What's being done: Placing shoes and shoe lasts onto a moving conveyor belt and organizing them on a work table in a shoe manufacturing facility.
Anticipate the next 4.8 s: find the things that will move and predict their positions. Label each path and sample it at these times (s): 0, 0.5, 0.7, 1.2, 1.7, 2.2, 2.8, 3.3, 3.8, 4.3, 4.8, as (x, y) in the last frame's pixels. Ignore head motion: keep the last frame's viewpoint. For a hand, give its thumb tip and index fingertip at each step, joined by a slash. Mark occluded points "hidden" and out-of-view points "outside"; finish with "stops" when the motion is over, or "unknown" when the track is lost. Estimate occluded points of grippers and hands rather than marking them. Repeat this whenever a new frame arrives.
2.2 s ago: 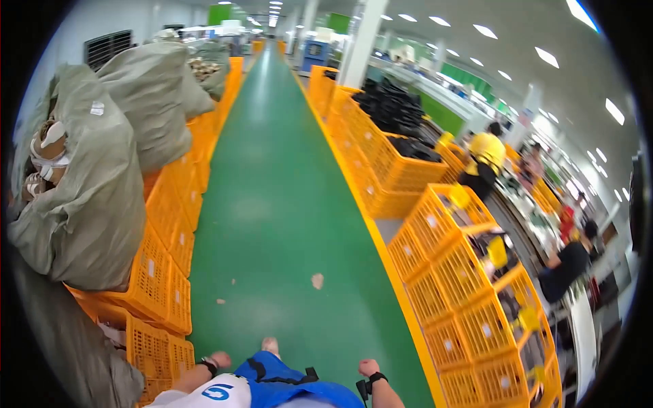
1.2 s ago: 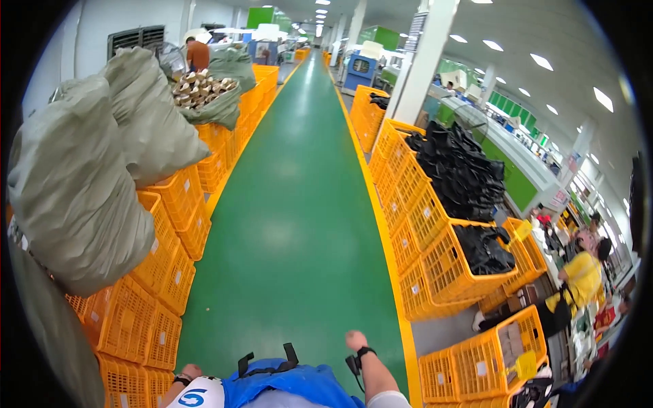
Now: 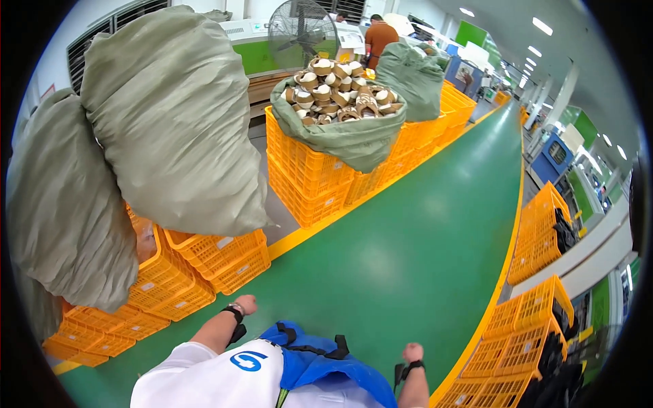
open green sack of tan shoes: (339, 110) (339, 110) (339, 110) (339, 110) (334, 105) (336, 103) (342, 70) (353, 50) (402, 70) (444, 89) (453, 97)
left hand: (254, 306)/(254, 302) (281, 223)/(281, 225) (286, 167)/(283, 164) (277, 100)/(265, 86) (281, 96)/(275, 96) (272, 89)/(276, 90) (291, 58)/(298, 57) (299, 46)/(308, 44) (379, 58)/(386, 59) (457, 77)/(462, 79) (512, 103)/(512, 102)
right hand: (408, 343)/(405, 349) (386, 252)/(385, 253) (405, 213)/(404, 217) (408, 118)/(415, 126) (406, 134)/(405, 139) (410, 136)/(409, 140) (420, 112)/(416, 112) (414, 89)/(416, 86) (393, 91)/(405, 90) (372, 78)/(380, 81) (368, 75)/(368, 76)

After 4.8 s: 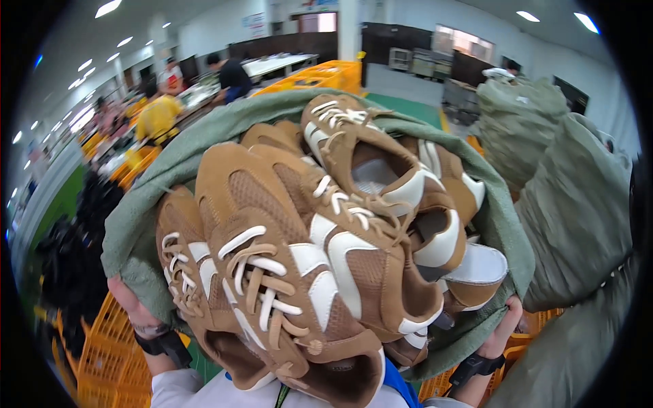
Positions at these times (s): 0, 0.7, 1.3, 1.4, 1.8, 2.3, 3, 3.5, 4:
open green sack of tan shoes: (318, 240) (365, 218) (382, 222) (380, 220) (400, 217) (417, 220) (421, 219) (438, 221) (440, 208)
left hand: (110, 265)/(127, 237) (160, 211)/(174, 193) (169, 196)/(170, 210) (170, 194)/(171, 206) (214, 172)/(216, 169) (261, 174)/(268, 155) (308, 175)/(346, 137) (326, 146)/(350, 135) (399, 114)/(415, 111)
right hand: (503, 296)/(496, 279) (507, 303)/(505, 281) (500, 295)/(497, 276) (499, 295)/(496, 277) (502, 314)/(503, 293) (505, 327)/(512, 304) (484, 358)/(520, 332) (475, 373)/(517, 356) outside

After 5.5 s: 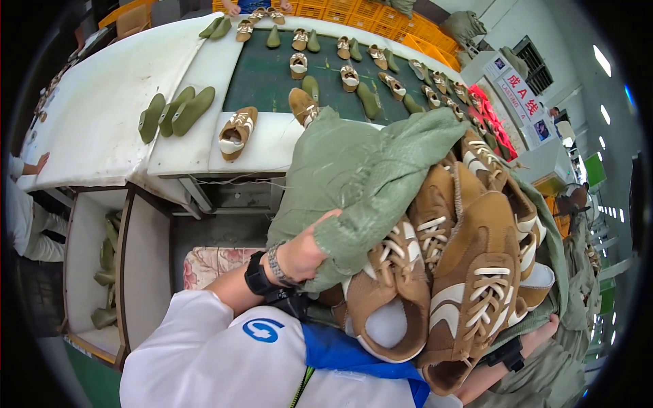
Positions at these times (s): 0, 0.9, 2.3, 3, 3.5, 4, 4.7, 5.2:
open green sack of tan shoes: (423, 240) (445, 248) (385, 220) (398, 224) (406, 217) stops
tan shoe upper with white stripes: hidden hidden (400, 246) (400, 246) (389, 297) (400, 220) (413, 256) (413, 256)
left hand: (349, 233)/(365, 221) (382, 243)/(396, 236) (262, 229)/(275, 236) (329, 269)/(324, 257) (403, 295)/(407, 262) (426, 165)/(399, 134) (289, 328)/(300, 301) (166, 359)/(159, 341)
right hand: (548, 315)/(546, 304) (560, 297)/(556, 286) (512, 237)/(518, 227) (468, 243)/(478, 210) (471, 246)/(481, 221) (470, 246)/(479, 221) (496, 231)/(511, 206) (238, 335)/(234, 327)

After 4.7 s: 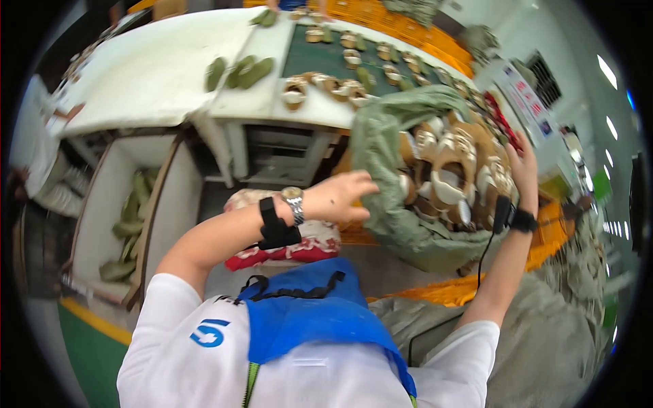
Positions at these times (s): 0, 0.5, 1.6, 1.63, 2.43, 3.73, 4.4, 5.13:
green shoe last: (256, 72) (256, 72) (256, 72) (256, 72) (270, 65) (334, 75) stops
tan shoe upper with white stripes: (326, 84) (326, 84) (326, 84) (326, 84) (326, 84) (318, 86) (314, 53) (319, 62)
left hand: (363, 216)/(375, 190) (206, 283)/(201, 263) (106, 225)/(101, 208) (108, 215)/(104, 199) (214, 75)/(210, 64) (205, 83)/(201, 77) stops
right hand: (507, 146)/(514, 131) (284, 267)/(279, 260) (227, 134)/(229, 130) (234, 116)/(237, 110) (276, 61)/(278, 64) (335, 94)/(335, 91) (315, 54)/(318, 54) (300, 82)/(301, 81)

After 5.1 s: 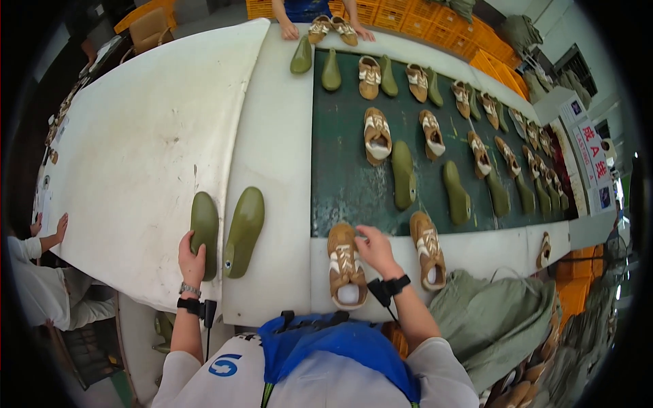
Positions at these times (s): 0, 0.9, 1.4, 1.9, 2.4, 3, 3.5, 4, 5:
green shoe last: (244, 231) (329, 178) (360, 196) stops
bunch of tan shoe uppers: hidden hidden outside outside outside (512, 377) (509, 380) (521, 365) (362, 267)
left hand: (201, 245)/(191, 231) (330, 186)/(330, 168) (334, 200)/(337, 177) (437, 390)/(459, 395) (435, 356)/(447, 346) (490, 407)/(495, 392) (506, 373)/(506, 373) (529, 352)/(530, 354) (255, 199)/(282, 187)
right hand: (358, 238)/(359, 227) (382, 302)/(387, 293) (413, 312)/(424, 300) (427, 364)/(446, 358) outside (508, 403)/(532, 389) outside/(543, 393) (519, 398)/(539, 389) (489, 293)/(505, 262)

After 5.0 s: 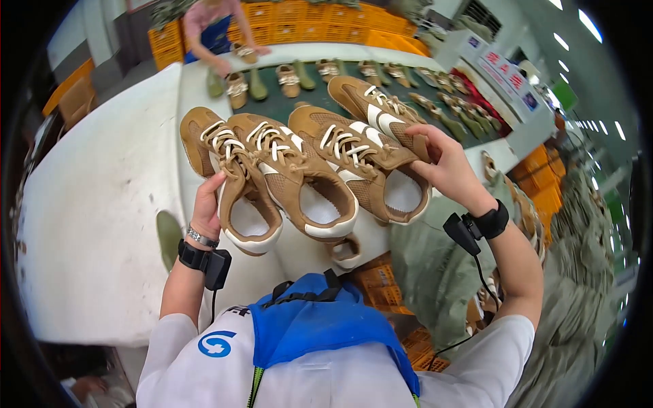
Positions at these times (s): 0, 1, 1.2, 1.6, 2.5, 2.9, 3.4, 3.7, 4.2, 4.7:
bunch of tan shoe uppers: (311, 168) (197, 168) (182, 139) (193, 136) (215, 135) stops
tan shoe upper with white stripes: hidden hidden hidden hidden (503, 282) (541, 265) (483, 245) (481, 241) (470, 243) (458, 240)
tan shoe upper with white stripes: (496, 299) (496, 299) (496, 299) (496, 299) (496, 299) (496, 299) (487, 294) (559, 293) (516, 270) (491, 243)
left hand: (223, 172)/(240, 161) (159, 190)/(168, 184) (152, 156)/(160, 150) (183, 167)/(190, 170) (346, 156)/(349, 147) (465, 248)/(474, 241) (474, 244)/(476, 239) (474, 236)/(477, 233) (473, 221)/(472, 221) (480, 220)/(469, 203)
right hand: (416, 162)/(412, 135) (256, 138)/(256, 133) (228, 111)/(228, 109) (222, 120)/(220, 118) (504, 308)/(513, 293) (544, 287)/(548, 280) (493, 315)/(499, 300) (549, 320)/(550, 310) (513, 292)/(513, 284) (495, 261)/(490, 249)

